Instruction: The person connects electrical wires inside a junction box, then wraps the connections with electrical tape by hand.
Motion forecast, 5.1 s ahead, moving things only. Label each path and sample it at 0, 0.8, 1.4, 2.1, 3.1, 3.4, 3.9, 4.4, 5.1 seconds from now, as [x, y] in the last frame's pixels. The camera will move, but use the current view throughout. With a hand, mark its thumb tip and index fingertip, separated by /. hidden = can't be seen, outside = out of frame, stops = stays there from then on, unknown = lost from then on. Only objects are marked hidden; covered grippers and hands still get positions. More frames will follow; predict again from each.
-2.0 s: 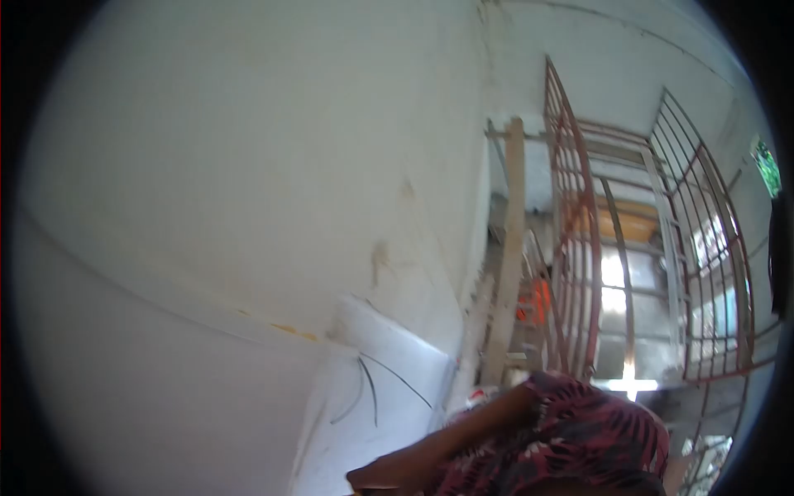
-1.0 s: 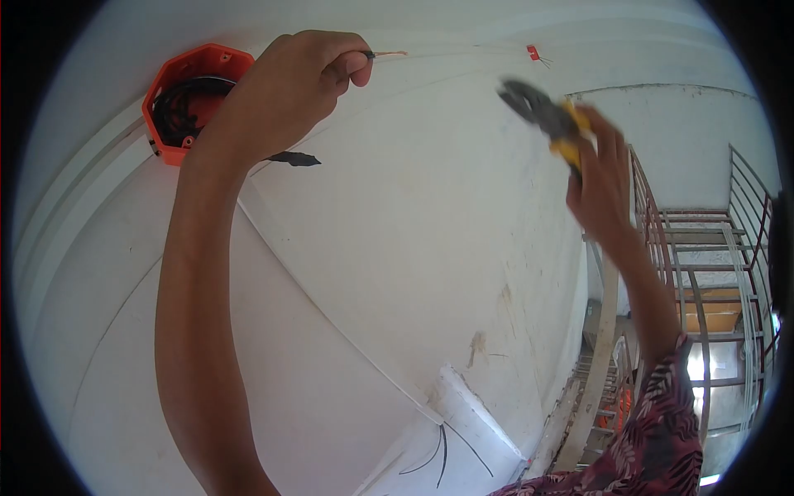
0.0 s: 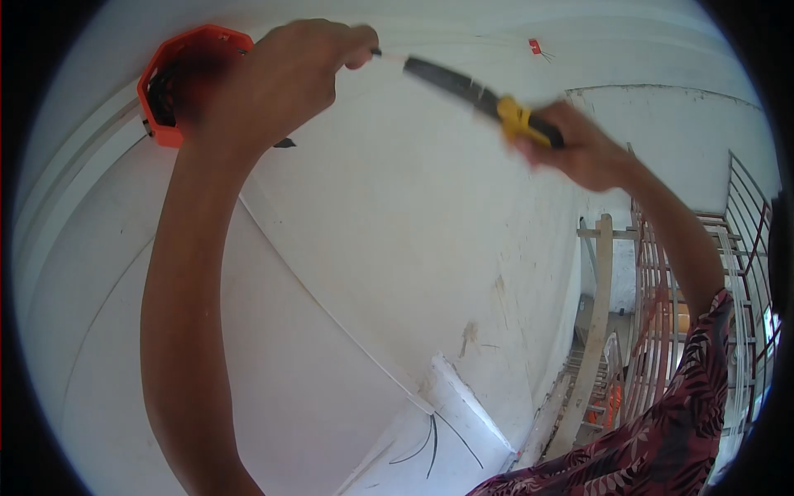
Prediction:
yellow-handled pliers: [499, 109] [508, 79] [499, 92] [505, 77] [512, 78] [528, 128] [548, 43] [530, 49] [565, 82]
black wire pair with bare copper tip: [375, 52] [362, 4] [373, 25] [371, 17] [368, 11] [367, 3] outside outside outside
left hand: [327, 39]/[337, 39] [484, 35]/[462, 35] [305, 27]/outside [254, 7]/outside outside/[281, 33] outside/[278, 14] outside/[286, 7] outside/[283, 19] outside/[284, 9]
right hand: [528, 109]/[545, 128] [501, 116]/[522, 151] [522, 135]/[540, 125] [546, 116]/[554, 99] [542, 121]/[559, 120] [584, 144]/[555, 203] [589, 67]/[593, 43] [563, 85]/[566, 59] [579, 135]/[571, 98]

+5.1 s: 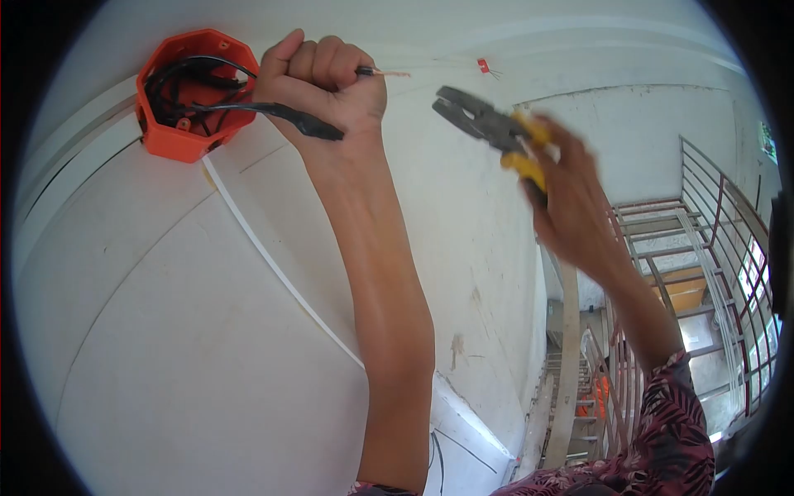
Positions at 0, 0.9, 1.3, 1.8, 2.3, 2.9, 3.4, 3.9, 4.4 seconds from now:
yellow-handled pliers: [515, 140] [494, 136] [455, 228] [549, 84] [527, 60] [475, 232] [514, 224] [592, 344] [608, 456]
black wire pair with bare copper tip: [365, 71] [365, 74] [360, 98] [367, 62] [367, 59] [369, 102] [369, 89] hidden hidden
left hand: [298, 36]/[295, 89] [295, 40]/[292, 91] [288, 43]/[296, 96] [292, 38]/[290, 80] [291, 39]/[288, 78] [280, 52]/[301, 103] [259, 74]/[289, 99] [451, 181]/[452, 160] [561, 439]/[562, 430]
right hand: [527, 180]/[520, 152] [502, 178]/[512, 171] [522, 230]/[533, 310] [593, 103]/[578, 63] [571, 67]/[562, 41] [518, 274]/[524, 334] [551, 259]/[476, 300] [583, 366]/[588, 373] [603, 471]/[607, 473]

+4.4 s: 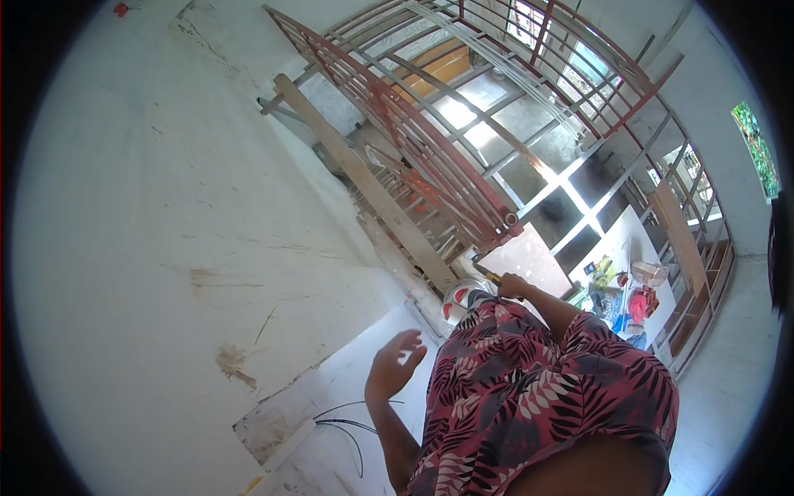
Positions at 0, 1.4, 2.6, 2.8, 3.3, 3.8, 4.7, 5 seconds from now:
yellow-handled pliers: [489, 274] [39, 289] hidden hidden hidden hidden hidden hidden
right hand: [498, 292]/[503, 288] [71, 369]/[76, 345] unknown

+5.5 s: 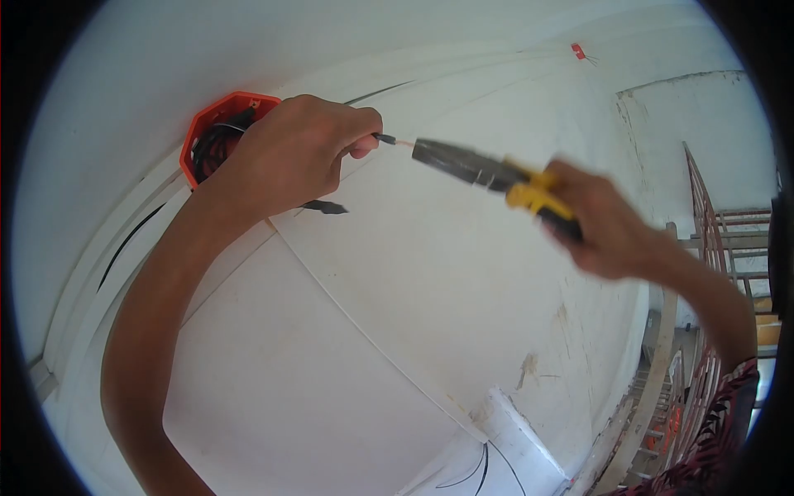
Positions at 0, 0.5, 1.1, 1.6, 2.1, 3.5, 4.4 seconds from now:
yellow-handled pliers: [519, 188] [525, 235] [536, 132] [534, 101] [532, 210] [543, 123] [505, 275]
black wire pair with bare copper tip: [386, 139] [382, 134] [395, 132] [386, 109] [407, 161] [396, 122] [410, 133]
left hand: [326, 147]/[344, 143] [322, 151]/[338, 144] [377, 128]/[342, 149] [389, 117]/[333, 141] [343, 169]/[357, 168] [340, 139]/[347, 154] [374, 132]/[400, 123]
right hand: [556, 222]/[552, 217] [528, 291]/[503, 274] [579, 127]/[586, 109] [611, 110]/[577, 61] [557, 241]/[562, 240] [591, 130]/[589, 104] [531, 330]/[492, 357]

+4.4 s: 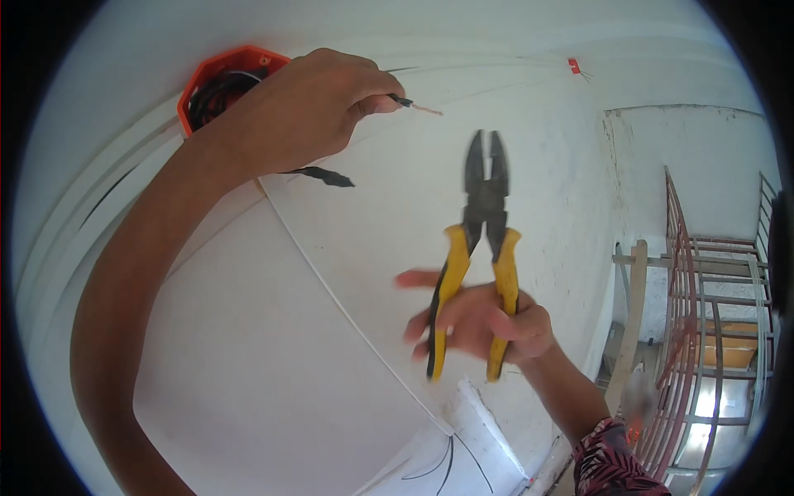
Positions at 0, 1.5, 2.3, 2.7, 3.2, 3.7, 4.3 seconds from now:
yellow-handled pliers: [481, 239] [454, 112] [456, 129] [457, 117] [454, 115] [464, 153] [462, 202]
black wire pair with bare copper tip: [402, 100] [383, 31] [382, 31] [388, 25] [384, 22] [387, 69] [367, 201]
left hand: [368, 96]/[393, 90] [355, 40]/[390, 31] [362, 39]/[390, 40] [366, 29]/[393, 31] [371, 23]/[390, 25] [385, 70]/[382, 74] [379, 233]/[361, 205]
right hand: [505, 297]/[464, 322] [441, 169]/[436, 141] [465, 207]/[440, 191] [496, 189]/[450, 192] [500, 168]/[478, 196] [466, 202]/[445, 165] [513, 226]/[473, 203]

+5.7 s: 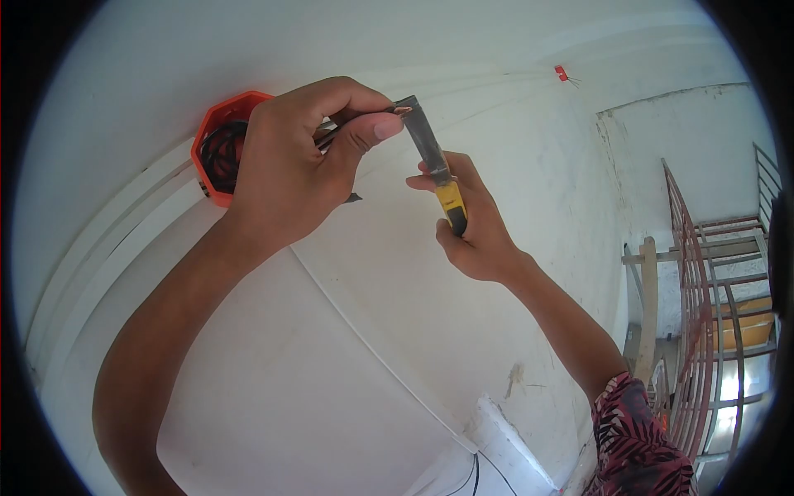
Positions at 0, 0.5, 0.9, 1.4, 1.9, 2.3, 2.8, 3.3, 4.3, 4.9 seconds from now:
yellow-handled pliers: [445, 184] [453, 155] [453, 149] [543, 224] [610, 413] [573, 494] outside outside hidden hidden
black wire pair with bare copper tip: [388, 110] [390, 76] [392, 66] hidden hidden hidden hidden hidden hidden hidden
left hand: [383, 130]/[376, 123] [393, 85]/[386, 76] [395, 76]/[391, 68] [553, 86]/[570, 46] [671, 445]/[679, 429] outside outside outside outside [520, 453]/[517, 442]
right hand: [447, 230]/[410, 184] [459, 191]/[418, 155] [459, 186]/[417, 146] [540, 257]/[538, 247] [600, 414]/[610, 411] outside/[573, 494] outside outside [668, 429]/[639, 418] [710, 375]/[680, 392]

